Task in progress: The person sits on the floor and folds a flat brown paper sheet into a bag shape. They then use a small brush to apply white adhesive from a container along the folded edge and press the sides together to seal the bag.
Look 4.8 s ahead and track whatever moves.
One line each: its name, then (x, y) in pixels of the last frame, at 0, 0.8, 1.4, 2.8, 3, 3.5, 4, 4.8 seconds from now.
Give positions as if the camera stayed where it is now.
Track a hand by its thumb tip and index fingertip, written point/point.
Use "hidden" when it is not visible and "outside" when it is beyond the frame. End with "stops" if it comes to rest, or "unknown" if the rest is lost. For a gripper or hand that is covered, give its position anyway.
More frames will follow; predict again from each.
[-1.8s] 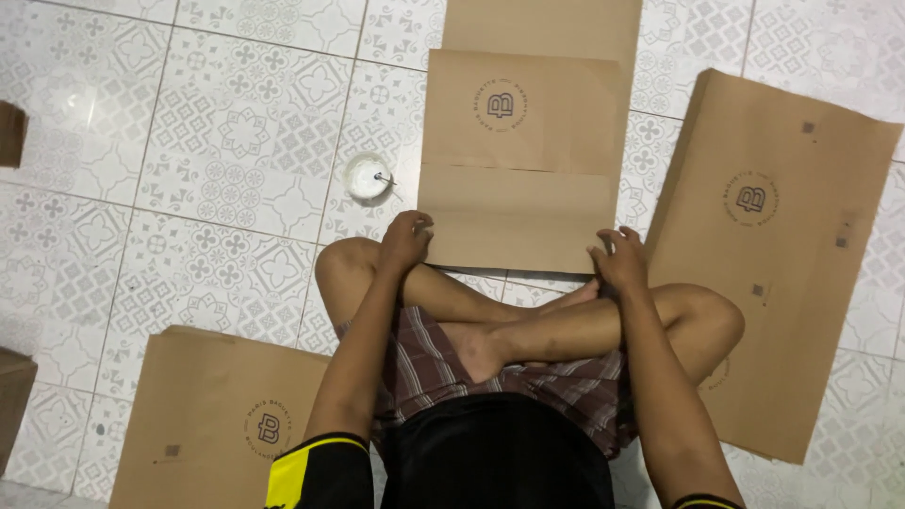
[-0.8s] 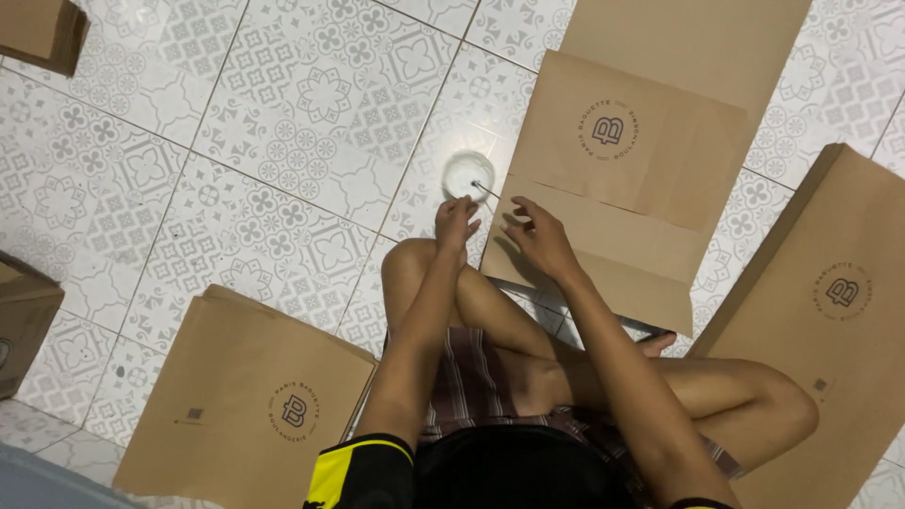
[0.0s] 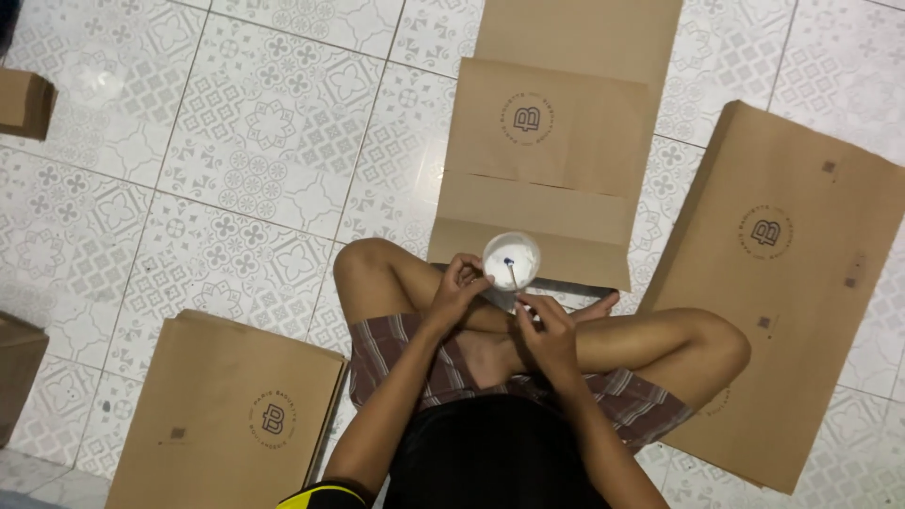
round plastic glue container: (511, 262) (533, 299) (532, 309) (521, 307) (520, 310) (520, 307) (515, 308) (513, 294)
small blue-tipped brush: (515, 284) (533, 316) (545, 330) (515, 337) (527, 331) (521, 333) (527, 329) (520, 311)
left hand: (493, 277)/(479, 268) (499, 315)/(497, 272) (505, 333)/(497, 286) (497, 334)/(487, 290) (496, 336)/(485, 291) (496, 332)/(485, 289) (492, 329)/(478, 287) (490, 315)/(477, 275)
right hand: (517, 305)/(517, 297) (544, 329)/(544, 324) (557, 340)/(559, 335) (529, 347)/(531, 345) (540, 341)/(539, 342) (532, 347)/(533, 343) (545, 346)/(547, 347) (537, 319)/(538, 314)

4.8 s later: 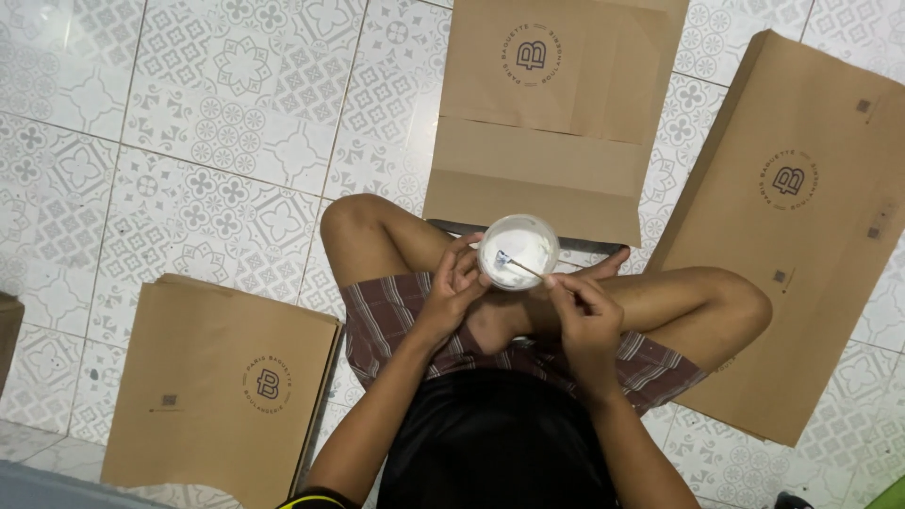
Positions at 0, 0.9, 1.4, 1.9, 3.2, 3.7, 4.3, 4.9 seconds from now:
round plastic glue container: (518, 253) (383, 137) stops
small blue-tipped brush: (527, 270) (581, 205) (669, 185) (595, 146) (596, 139) (605, 137) (672, 124) (622, 131)
folded brown paper sheet with logo: (546, 122) (555, 117) (588, 123) (592, 116) stops
left hand: (493, 276)/(478, 232) (363, 145)/(352, 135) (427, 136)/(376, 116) (512, 175)/(491, 129) (515, 174)/(496, 132) (511, 170)/(496, 132) (504, 163)/(489, 124) (506, 161)/(490, 125)
right hand: (545, 279)/(547, 274) (590, 210)/(591, 211) (682, 197)/(684, 200) (609, 153)/(610, 152) (607, 145)/(607, 146) (614, 145)/(614, 147) (684, 134)/(684, 132) (630, 138)/(631, 139)

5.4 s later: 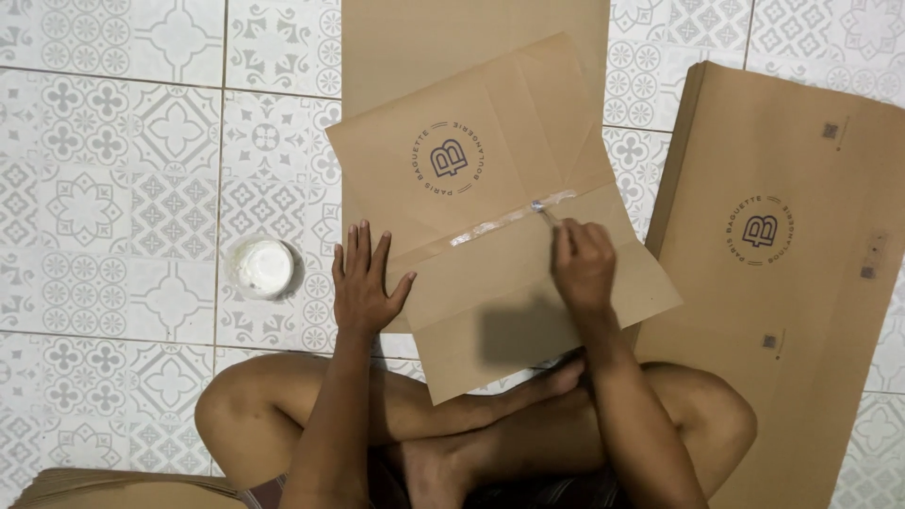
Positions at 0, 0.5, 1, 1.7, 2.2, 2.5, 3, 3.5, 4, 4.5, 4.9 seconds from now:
small blue-tipped brush: (552, 218) (573, 209) (620, 193) (595, 197) (622, 188) (623, 187) (608, 188) (631, 181) (614, 187) (606, 194) (606, 195)
right hand: (562, 227)/(563, 227) (587, 219)/(587, 219) (637, 204)/(639, 203) (607, 205)/(606, 204) (633, 196)/(631, 196) (633, 195)/(630, 195) (617, 200)/(616, 199) (639, 191)/(638, 190) (624, 196)/(623, 194) (620, 206)/(616, 204) (615, 204)/(615, 203)

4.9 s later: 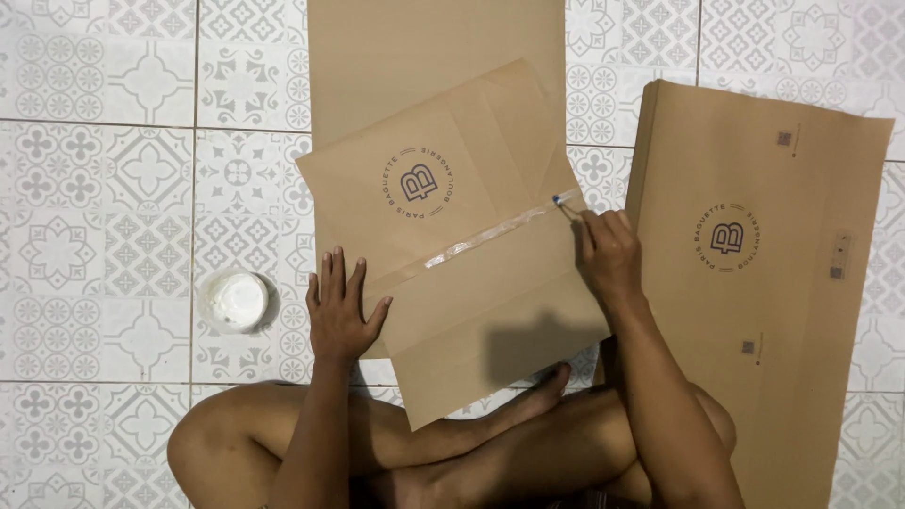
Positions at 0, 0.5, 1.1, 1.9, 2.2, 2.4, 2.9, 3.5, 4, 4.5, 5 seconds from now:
small blue-tipped brush: (571, 211) (589, 202) (529, 228) (544, 225) (560, 219) (518, 237) (479, 253) (389, 298) (392, 293) stops
right hand: (581, 219)/(580, 219) (599, 212)/(596, 210) (538, 236)/(537, 237) (553, 232)/(552, 231) (573, 229)/(573, 226) (527, 243)/(526, 242) (491, 260)/(490, 260) (401, 303)/(401, 301) (402, 305)/(402, 305) (410, 309)/(405, 312) (411, 310)/(408, 314)

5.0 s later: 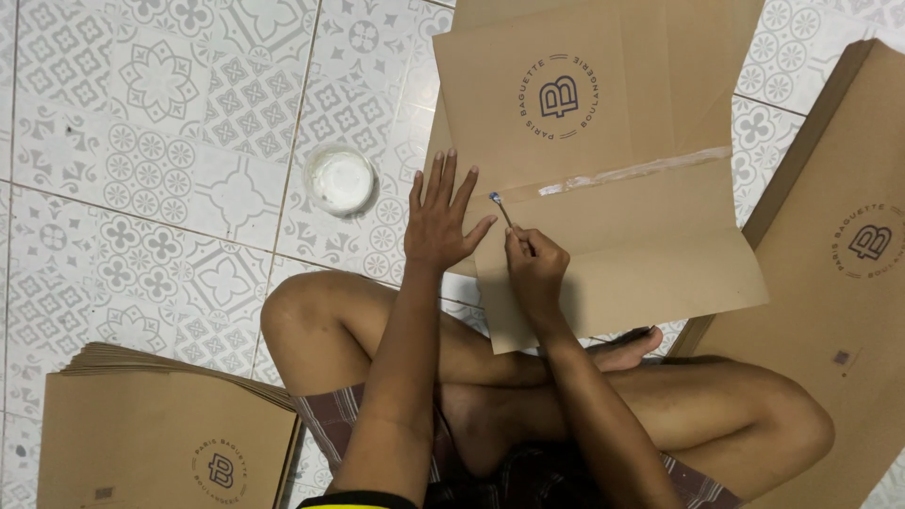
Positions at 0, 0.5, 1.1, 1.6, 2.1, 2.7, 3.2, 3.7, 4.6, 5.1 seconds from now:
small blue-tipped brush: (505, 213) (505, 216) (501, 215) (515, 214) (551, 211) (527, 219) (595, 198) (553, 207) (481, 228) (496, 221)
right hand: (515, 233)/(511, 237) (515, 234)/(511, 236) (512, 231)/(506, 233) (522, 231)/(521, 234) (561, 226)/(556, 225) (536, 232)/(533, 233) (606, 210)/(604, 214) (558, 224)/(553, 226) (493, 243)/(490, 248) (503, 234)/(503, 237)

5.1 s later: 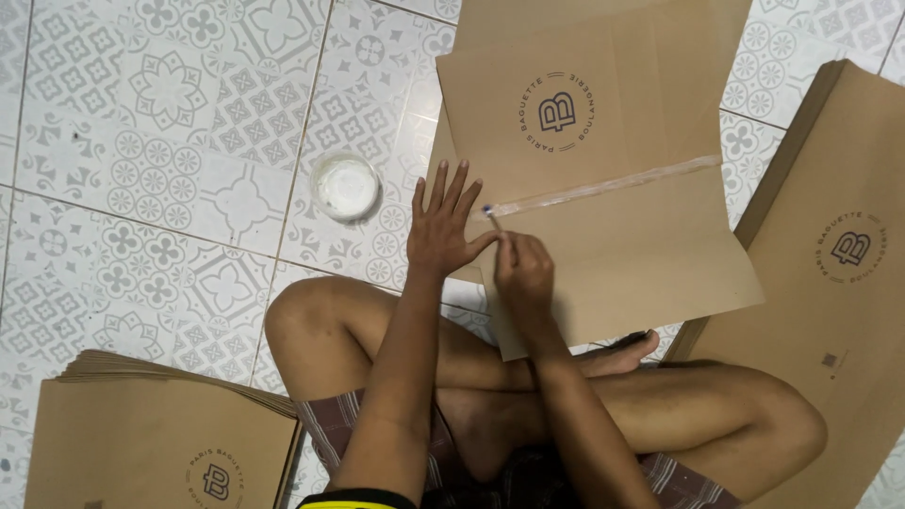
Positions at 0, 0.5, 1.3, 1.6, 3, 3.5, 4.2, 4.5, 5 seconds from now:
small blue-tipped brush: (496, 225) (539, 215) (558, 220) (612, 196) (660, 191) (691, 183) (622, 199) (561, 208) (502, 220)
left hand: (506, 236)/(481, 182) (509, 236)/(482, 183) (509, 235)/(481, 183) (506, 227)/(470, 172) (473, 195)/(475, 186) (478, 192)/(483, 190) (472, 192)/(478, 185) (476, 191)/(482, 183) (474, 183)/(485, 184)
right hand: (504, 237)/(503, 240) (547, 230)/(544, 232) (577, 227)/(572, 230) (625, 214)/(622, 213) (676, 200)/(670, 203) (704, 195)/(700, 197) (630, 211)/(625, 213) (571, 218)/(565, 223) (515, 229)/(511, 232)

